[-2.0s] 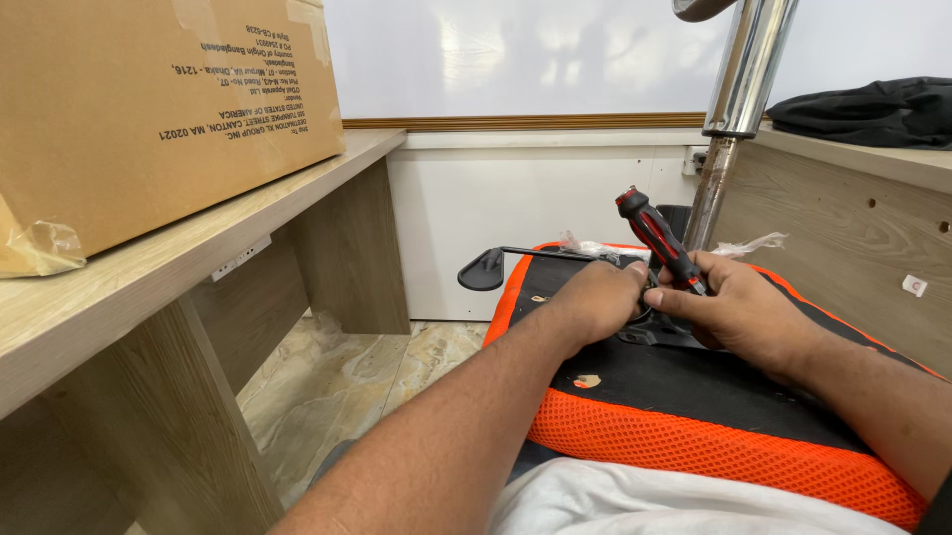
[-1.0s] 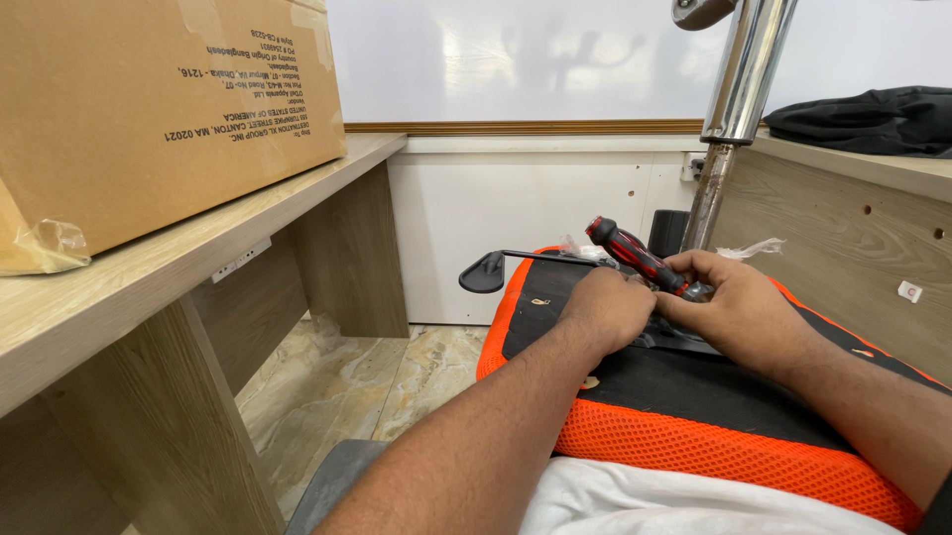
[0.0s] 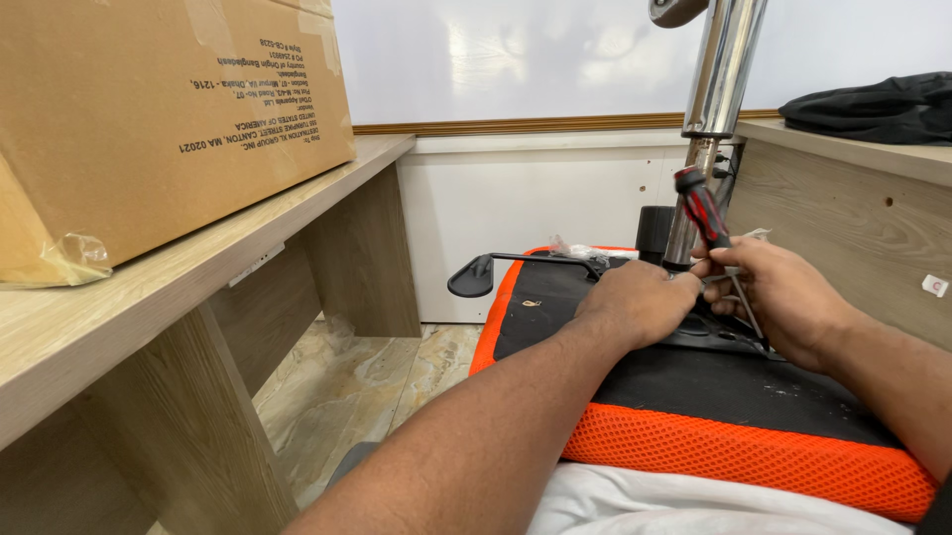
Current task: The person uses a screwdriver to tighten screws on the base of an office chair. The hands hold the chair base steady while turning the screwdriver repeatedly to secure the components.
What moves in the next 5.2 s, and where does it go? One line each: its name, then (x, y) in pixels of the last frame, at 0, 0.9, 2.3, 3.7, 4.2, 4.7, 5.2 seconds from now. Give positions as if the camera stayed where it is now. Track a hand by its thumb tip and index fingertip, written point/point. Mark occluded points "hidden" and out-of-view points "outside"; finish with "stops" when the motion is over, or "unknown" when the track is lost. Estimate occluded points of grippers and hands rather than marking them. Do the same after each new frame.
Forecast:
red and black screwdriver: (717, 241) (746, 238) (758, 244) (769, 239) stops
orange and black office chair: (669, 305) (620, 306) (632, 301) stops
left hand: (680, 288)/(665, 301) (706, 322)/(714, 316) (754, 329)/(746, 326) (751, 328)/(739, 328) (763, 329)/(735, 334) stops
right hand: (721, 248)/(698, 257) (755, 237)/(720, 234) (769, 244)/(736, 242) (777, 238)/(746, 235) stops

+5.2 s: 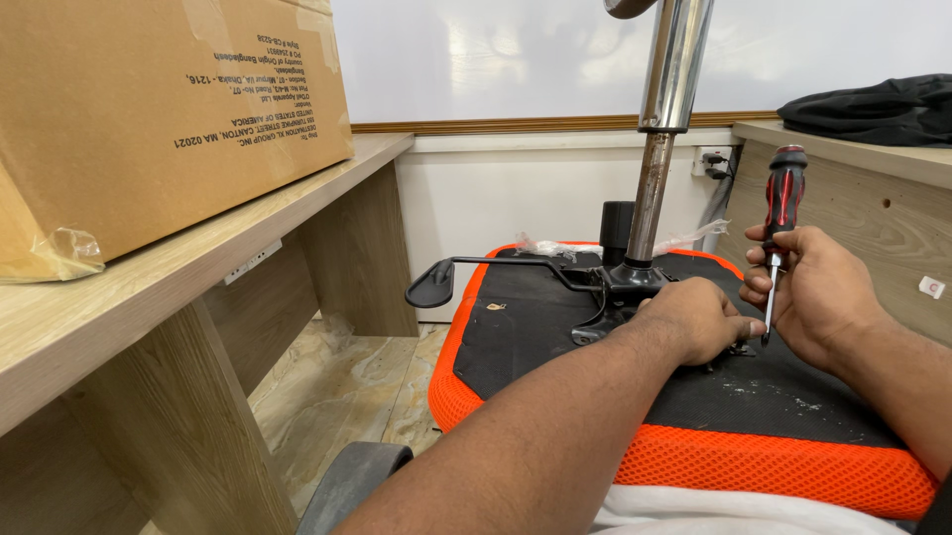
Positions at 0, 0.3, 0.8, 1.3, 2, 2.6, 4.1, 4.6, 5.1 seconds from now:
red and black screwdriver: (778, 238) (778, 238) (798, 220) (782, 226) (782, 229) (777, 230) (763, 235) (750, 238) (746, 236)
left hand: (768, 332)/(740, 337) (764, 334)/(741, 336) (762, 337)/(739, 329) (769, 338)/(744, 336) (760, 349)/(734, 345) (762, 351)/(733, 348) (748, 355)/(734, 347) (758, 350)/(732, 343) (759, 347)/(727, 342)
right hand: (786, 237)/(756, 235) (784, 236)/(754, 234) (807, 226)/(773, 215) (785, 226)/(765, 215) (778, 228)/(772, 217) (765, 229)/(772, 223) (752, 244)/(748, 222) (749, 263)/(719, 268) (742, 274)/(735, 276)

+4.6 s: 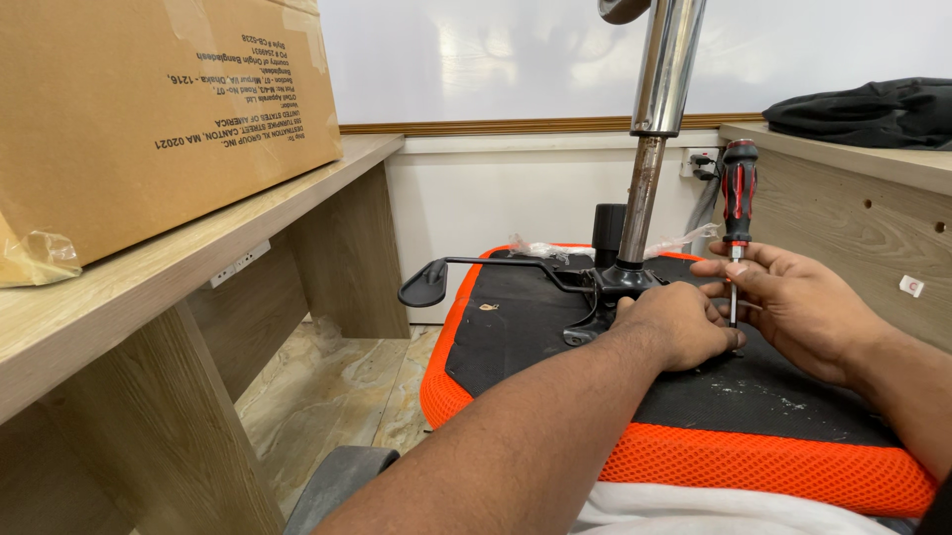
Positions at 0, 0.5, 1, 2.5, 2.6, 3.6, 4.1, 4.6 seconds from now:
left hand: (745, 348)/(720, 341) (746, 345)/(715, 340) (734, 344)/(715, 337) (700, 347)/(704, 338) (699, 345)/(704, 337) (696, 350)/(694, 333) (690, 355)/(692, 344) (686, 353)/(698, 339)
right hand: (736, 262)/(707, 267) (729, 273)/(722, 275) (729, 281)/(711, 278) (717, 291)/(736, 299) (717, 290)/(730, 297) (724, 297)/(717, 303) (723, 300)/(723, 307) (719, 302)/(724, 309)

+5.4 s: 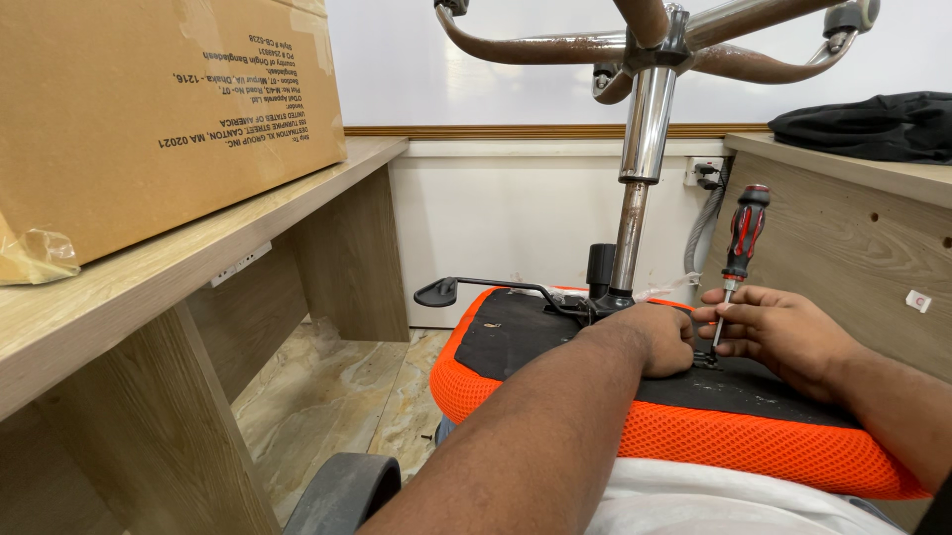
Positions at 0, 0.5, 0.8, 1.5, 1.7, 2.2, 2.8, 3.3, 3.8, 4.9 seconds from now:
red and black screwdriver: (736, 267) (725, 266) (734, 266) (723, 263) (738, 262) (729, 262) (720, 261) (723, 257) (728, 232) (688, 244)
orange and black office chair: (619, 324) (618, 324) (618, 324) (617, 320) (618, 319) (618, 318) (618, 318) (620, 319) (630, 314) (685, 309)
left hand: (677, 360)/(689, 350) (678, 357)/(687, 345) (678, 356)/(685, 345) (675, 355)/(686, 343) (679, 353)/(689, 343) (675, 353)/(691, 345) (676, 348)/(687, 342) (679, 348)/(658, 347) (684, 368)/(661, 356) (653, 344)/(655, 332)
right hand: (726, 306)/(709, 305) (716, 304)/(704, 308) (715, 308)/(711, 310) (710, 305)/(715, 311) (713, 296)/(711, 301) (714, 295)/(706, 306) (717, 295)/(703, 302) (719, 294)/(710, 299) (718, 276)/(710, 279) (677, 287)/(667, 289)

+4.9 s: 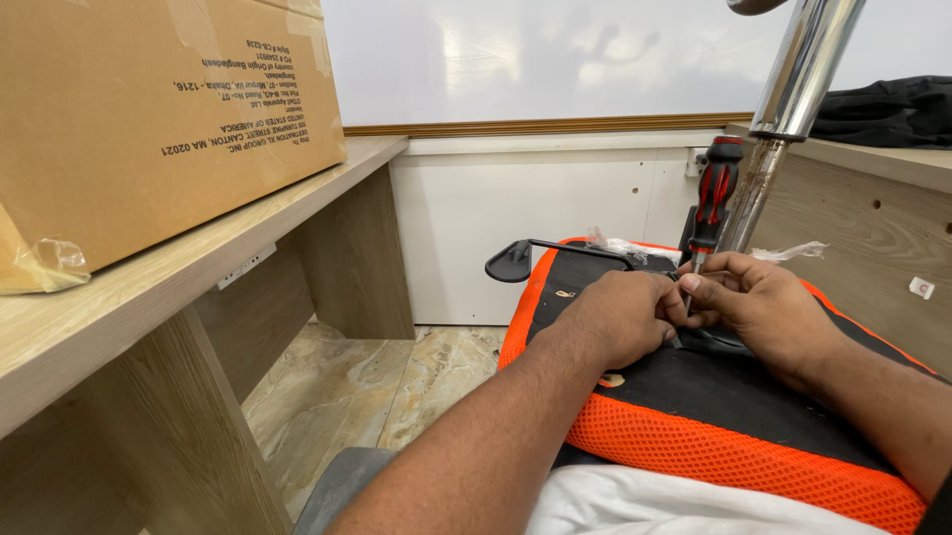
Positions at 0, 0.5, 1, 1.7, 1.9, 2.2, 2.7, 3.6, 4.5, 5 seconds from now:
left hand: (668, 338)/(670, 326) (665, 337)/(664, 327) (666, 342)/(662, 336) (675, 335)/(650, 333) (666, 330)/(642, 333) (650, 338)/(645, 340) (663, 336)/(650, 333) (652, 340)/(644, 332) (660, 341)/(635, 317) (667, 343)/(633, 323)
right hand: (692, 280)/(682, 281) (680, 283)/(673, 283) (688, 281)/(678, 283) (689, 269)/(676, 272) (686, 271)/(672, 270) (684, 272)/(670, 273) (683, 272)/(671, 276) (662, 285)/(674, 296) (676, 278)/(658, 280) (673, 277)/(659, 282)

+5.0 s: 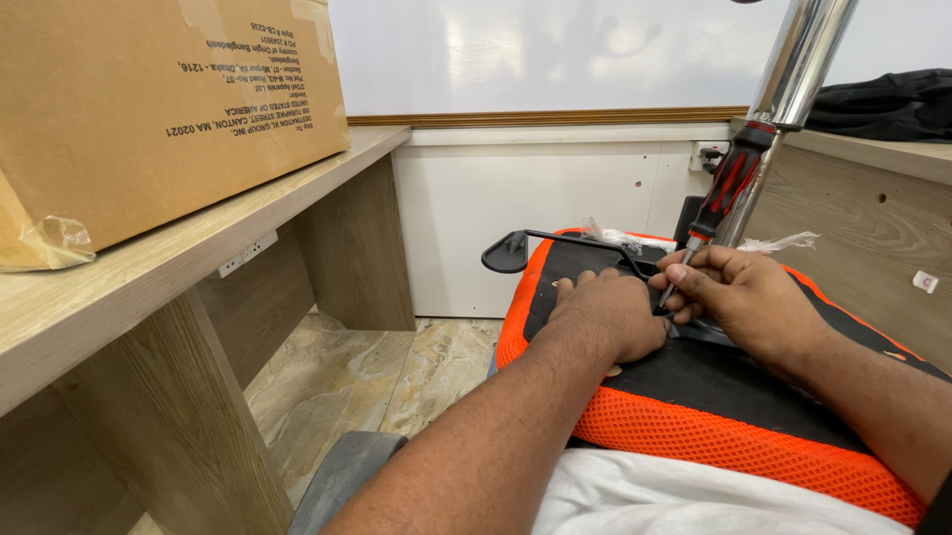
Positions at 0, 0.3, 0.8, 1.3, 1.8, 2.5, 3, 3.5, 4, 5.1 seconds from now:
right hand: (676, 267)/(662, 272) (674, 271)/(663, 275) (675, 267)/(656, 269) (680, 270)/(659, 266) (677, 274)/(670, 288) (668, 277)/(673, 291) (670, 278)/(676, 291) (674, 276)/(678, 294) (669, 279)/(679, 291) (678, 271)/(660, 278)

